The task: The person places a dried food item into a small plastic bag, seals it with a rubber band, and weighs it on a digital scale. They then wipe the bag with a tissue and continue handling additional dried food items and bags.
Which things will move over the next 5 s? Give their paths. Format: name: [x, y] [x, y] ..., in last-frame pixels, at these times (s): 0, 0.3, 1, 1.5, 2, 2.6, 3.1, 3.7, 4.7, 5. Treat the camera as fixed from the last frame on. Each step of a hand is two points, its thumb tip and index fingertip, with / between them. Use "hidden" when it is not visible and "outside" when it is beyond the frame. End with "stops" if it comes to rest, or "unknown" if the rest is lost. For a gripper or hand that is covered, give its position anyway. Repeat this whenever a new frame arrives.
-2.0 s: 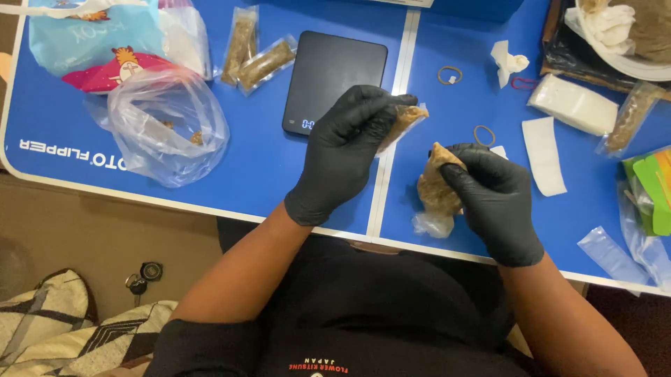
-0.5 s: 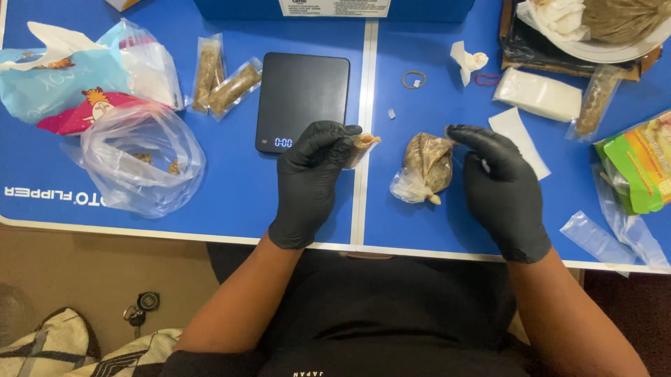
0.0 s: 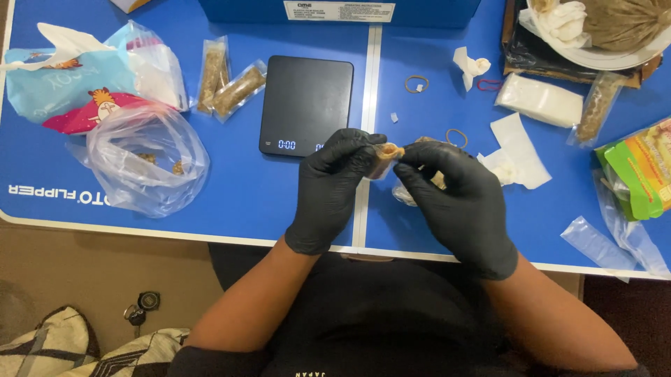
small clear sachet of brown food: [385, 158] [385, 153] [378, 155] [391, 138] [428, 56] [424, 62] [421, 88] [417, 93] [413, 87] [415, 88]
left hand: [376, 154]/[382, 141] [372, 161]/[371, 149] [371, 153]/[371, 149] [372, 148]/[375, 143] [399, 82]/[408, 80] [396, 81]/[403, 85] [399, 95]/[409, 90] [400, 90]/[405, 75] [396, 83]/[404, 82] [400, 86]/[407, 84]
right hand: [403, 170]/[404, 163] [404, 157]/[399, 151] [391, 162]/[388, 153] [400, 146]/[399, 148] [422, 76]/[424, 68] [420, 86]/[422, 83] [422, 97]/[422, 95] [427, 97]/[425, 86] [425, 83]/[428, 80] [423, 89]/[428, 87]

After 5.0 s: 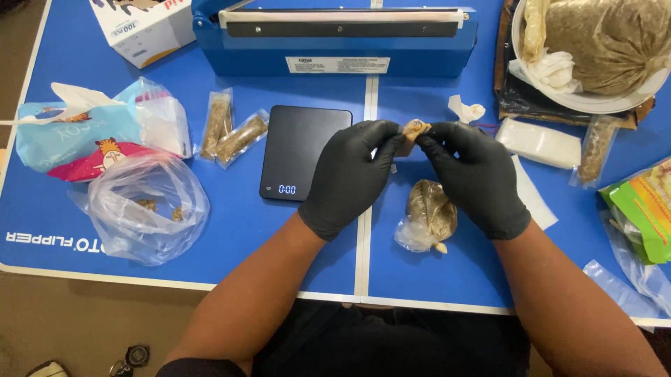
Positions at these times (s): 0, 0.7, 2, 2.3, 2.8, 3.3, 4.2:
small clear sachet of brown food: [412, 135] [414, 134] [415, 138] [414, 136] [411, 140] [400, 130] [407, 147]
small crumpled white tissue: [465, 110] [465, 110] [465, 110] [465, 110] [465, 110] [459, 115] [427, 142]
left hand: [397, 135]/[404, 132] [401, 136]/[402, 124] [404, 134]/[408, 131] [401, 131]/[407, 129] [402, 132]/[408, 133] [387, 120]/[394, 127] [394, 129]/[401, 139]
right hand: [420, 136]/[425, 134] [421, 138]/[422, 132] [423, 139]/[425, 132] [428, 130]/[427, 126] [432, 127]/[428, 119] [464, 124]/[472, 96] [431, 165]/[417, 123]

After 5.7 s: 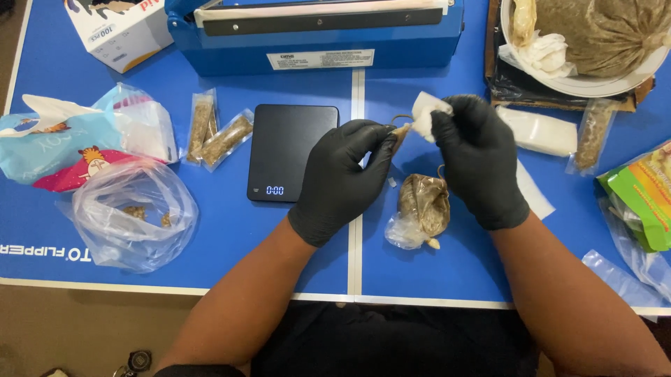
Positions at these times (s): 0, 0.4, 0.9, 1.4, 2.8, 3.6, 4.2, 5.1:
small clear sachet of brown food: [398, 138] [400, 137] [395, 145] [389, 139] [400, 130] [377, 125] [300, 159] [300, 159]
small crumpled white tissue: [429, 115] [444, 101] [412, 115] [443, 96] [458, 112] stops
left hand: [395, 134]/[402, 135] [389, 132]/[398, 131] [389, 128]/[394, 129] [375, 118]/[384, 121] [385, 130]/[390, 130] [361, 112]/[369, 108] [253, 129]/[267, 122] [253, 167]/[257, 150]
right hand: [438, 108]/[439, 108] [452, 100]/[454, 96] [401, 138]/[410, 107] [443, 97]/[449, 77] [411, 134]/[410, 129] [410, 129]/[406, 120] [402, 142]/[395, 122] [382, 174]/[375, 158]

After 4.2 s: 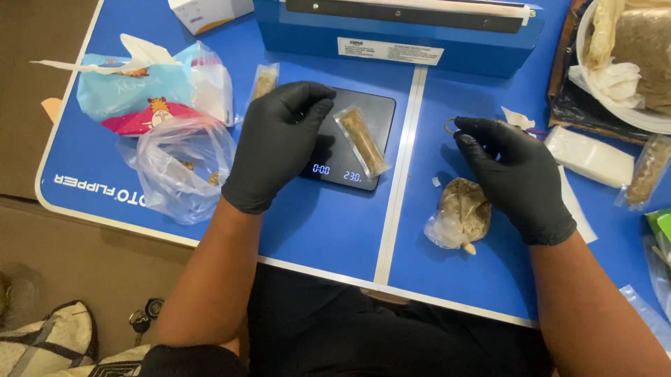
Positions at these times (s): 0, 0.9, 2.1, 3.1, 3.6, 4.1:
small clear sachet of brown food: [362, 141] [362, 141] [351, 135] [350, 130] [381, 147] [473, 123]
left hand: [329, 102]/[340, 99] [315, 140]/[322, 126] [332, 144]/[338, 139] [354, 167]/[354, 163] [377, 119]/[382, 112] [462, 115]/[463, 105]
right hand: [463, 141]/[457, 122] [435, 170]/[430, 153] [386, 171]/[375, 161] [385, 169]/[379, 165] [408, 137]/[403, 112] [488, 111]/[488, 114]

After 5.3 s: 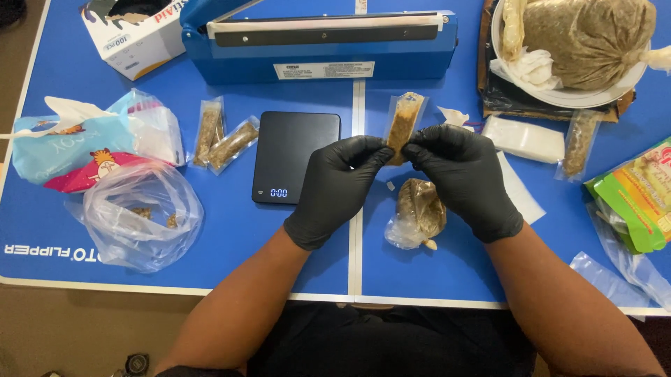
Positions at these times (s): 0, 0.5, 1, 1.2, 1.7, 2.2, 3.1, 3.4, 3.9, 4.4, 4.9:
small clear sachet of brown food: [403, 128] [402, 129] [406, 136] [407, 138] [392, 151] [396, 147] [395, 145] [394, 145] [397, 142] [396, 143] [392, 139]
left hand: [389, 144]/[391, 141] [390, 147]/[392, 143] [390, 145]/[391, 141] [389, 145]/[391, 138] [383, 141]/[385, 137] [390, 142]/[394, 140] [383, 137]/[386, 136] [387, 140]/[390, 141] [383, 138]/[387, 137] [390, 147]/[397, 143] [377, 135]/[381, 130]
right hand: [402, 141]/[406, 138] [400, 142]/[405, 140] [410, 138]/[412, 138] [405, 136]/[406, 139] [407, 142]/[408, 137] [407, 141]/[406, 132] [402, 142]/[401, 130] [406, 138]/[404, 135] [409, 141]/[408, 142] [400, 153]/[398, 147] [389, 167]/[392, 156]

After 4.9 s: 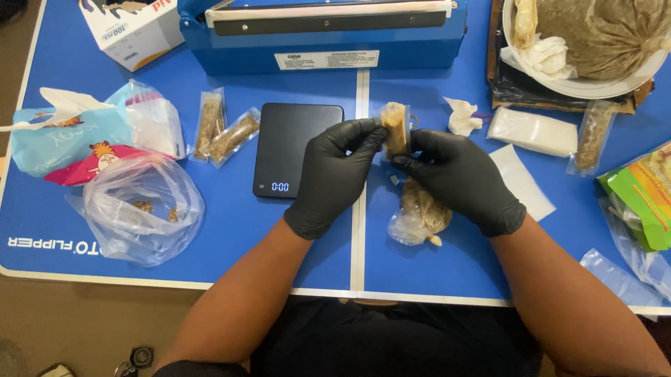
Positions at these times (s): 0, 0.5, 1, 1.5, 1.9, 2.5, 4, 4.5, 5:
small clear sachet of brown food: [395, 131] [387, 140] [386, 143] [387, 144] [387, 137] [390, 130] [403, 127] stops
left hand: [380, 126]/[384, 121] [393, 134]/[386, 119] [391, 131]/[386, 121] [392, 133]/[389, 125] [402, 141]/[397, 126] [382, 123]/[384, 114] [391, 132]/[391, 129] stops

